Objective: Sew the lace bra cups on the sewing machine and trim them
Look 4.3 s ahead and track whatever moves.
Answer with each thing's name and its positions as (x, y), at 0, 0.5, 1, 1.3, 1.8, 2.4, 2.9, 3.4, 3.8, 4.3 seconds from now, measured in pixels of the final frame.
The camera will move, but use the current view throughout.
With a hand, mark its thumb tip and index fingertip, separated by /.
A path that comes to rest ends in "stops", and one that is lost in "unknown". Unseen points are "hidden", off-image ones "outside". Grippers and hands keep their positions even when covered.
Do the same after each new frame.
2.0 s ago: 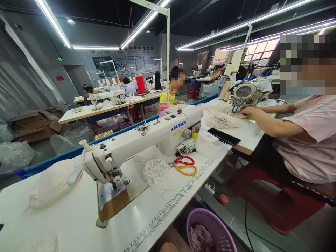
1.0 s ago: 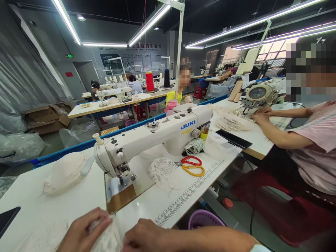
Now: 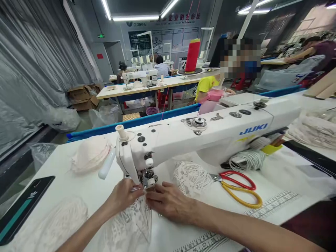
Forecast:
pale pink lace bra cup: (129, 225) (133, 220) (130, 207) (120, 200) (110, 197) (111, 191) (110, 189) (110, 181) outside outside
left hand: (141, 190)/(138, 195) (137, 193)/(139, 196) (140, 192)/(138, 192) (137, 189)/(135, 190) (132, 190)/(137, 193) (135, 193)/(137, 200) (135, 192)/(137, 195) (133, 170)/(131, 176) (135, 230)/(131, 232) outside
right hand: (152, 202)/(149, 203) (148, 208)/(143, 204) (150, 206)/(143, 204) (147, 205)/(140, 200) (148, 203)/(140, 198) (147, 207)/(142, 202) (145, 210)/(140, 198) (145, 209)/(139, 200) outside/(134, 220) outside

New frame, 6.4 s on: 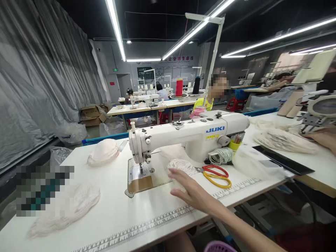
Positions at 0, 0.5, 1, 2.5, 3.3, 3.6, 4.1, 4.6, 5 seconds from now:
pale pink lace bra cup: (182, 170) (178, 184) (186, 228) outside outside outside outside outside outside
right hand: (172, 194)/(167, 183) (168, 246)/(161, 197) outside outside outside outside outside outside outside

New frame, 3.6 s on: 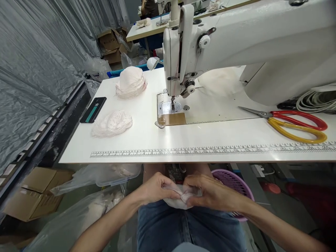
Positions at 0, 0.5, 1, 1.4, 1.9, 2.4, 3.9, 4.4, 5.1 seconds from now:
pale pink lace bra cup: (178, 197) (181, 200) (181, 202) (185, 203) (182, 199) (179, 204) (177, 210) (175, 206) (177, 207)
pale pink lace bra cup: (181, 195) (183, 199) (183, 201) (188, 201) (185, 197) (181, 202) (179, 209) (177, 205) (178, 206)
left hand: (182, 198)/(181, 197) (181, 200)/(180, 200) (177, 206)/(178, 204) (183, 206)/(181, 206) (180, 209)/(176, 205) (181, 212)/(179, 207) (173, 215)/(177, 212) (170, 212)/(174, 209) (173, 217)/(172, 213)
right hand: (188, 205)/(188, 197) (189, 207)/(186, 199) (191, 207)/(189, 206) (193, 207)/(193, 204) (191, 202)/(193, 202) (185, 207)/(187, 205) (187, 218)/(187, 219) (181, 215)/(186, 216) (185, 212)/(187, 214)

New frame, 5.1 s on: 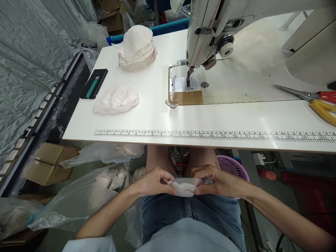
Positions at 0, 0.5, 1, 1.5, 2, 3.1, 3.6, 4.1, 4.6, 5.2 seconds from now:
pale pink lace bra cup: (185, 188) (186, 191) (188, 192) (187, 189) (184, 190) (135, 106) (132, 105) stops
pale pink lace bra cup: (186, 187) (188, 190) (189, 191) (189, 189) (187, 189) (244, 179) (229, 183) (238, 186) (274, 185) (285, 199)
left hand: (181, 196)/(179, 192) (186, 196)/(181, 195) (185, 194)/(186, 193) (186, 197)/(188, 192) (182, 193)/(182, 192) (146, 77)/(140, 74) (244, 186)/(221, 174) (275, 191)/(250, 182) (331, 201)/(281, 185) (330, 207)/(288, 193)
right hand: (195, 193)/(195, 195) (194, 196)/(200, 198) (196, 196)/(199, 199) (193, 195)/(199, 199) (197, 199)/(194, 190) (245, 155)/(231, 160) (252, 173)/(237, 172) (258, 197)/(256, 176) (305, 195)/(290, 193) (292, 196)/(288, 205)

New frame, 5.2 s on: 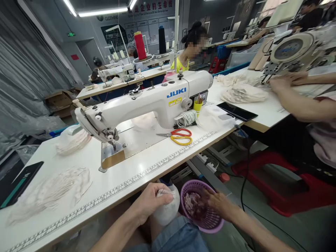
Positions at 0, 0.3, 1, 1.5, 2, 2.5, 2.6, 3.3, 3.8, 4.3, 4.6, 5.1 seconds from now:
pale pink lace bra cup: (167, 205) (168, 211) (165, 221) (170, 220) (181, 216) (165, 226) (163, 231) (154, 237) (155, 238) (154, 241) outside (125, 230)
left hand: (176, 196)/(172, 198) (172, 208)/(170, 207) (171, 222)/(167, 221) (173, 238)/(182, 238) (174, 220)/(179, 221) (167, 208)/(166, 211) (160, 210)/(159, 220) (151, 232)/(154, 231) (156, 234)/(154, 237) (156, 243)/(152, 241) (145, 251)/(147, 243) (122, 219)/(127, 211)
right hand: (198, 196)/(203, 205) (177, 221)/(170, 194) (167, 217)/(177, 221) (179, 221)/(179, 221) (194, 198)/(198, 207) (167, 213)/(173, 217) (166, 221)/(173, 224) (160, 234)/(167, 235) (161, 236)/(166, 236) (162, 236)/(168, 236) (152, 226)/(146, 218) (134, 209)/(134, 211)

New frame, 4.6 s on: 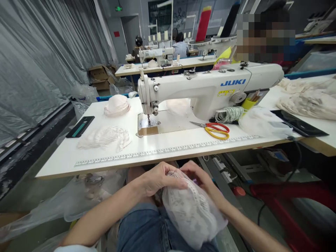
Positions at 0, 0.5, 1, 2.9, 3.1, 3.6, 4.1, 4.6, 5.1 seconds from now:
pale pink lace bra cup: (192, 210) (165, 179) (137, 138) (142, 126) (136, 124) (140, 121) (134, 124) (141, 131) (163, 157)
left hand: (190, 193)/(188, 191) (167, 169)/(167, 168) (146, 123)/(143, 123) (145, 123)/(150, 126) (147, 125)/(148, 129) (145, 123)/(146, 127) (141, 113)/(136, 113) (149, 117)/(144, 118) (158, 152)/(157, 153)
right hand: (187, 184)/(184, 177) (172, 168)/(170, 171) (154, 126)/(151, 132) (153, 125)/(151, 125) (153, 126)/(150, 127) (153, 126)/(150, 127) (154, 124)/(151, 127) (148, 127)/(148, 122) (171, 151)/(170, 157)

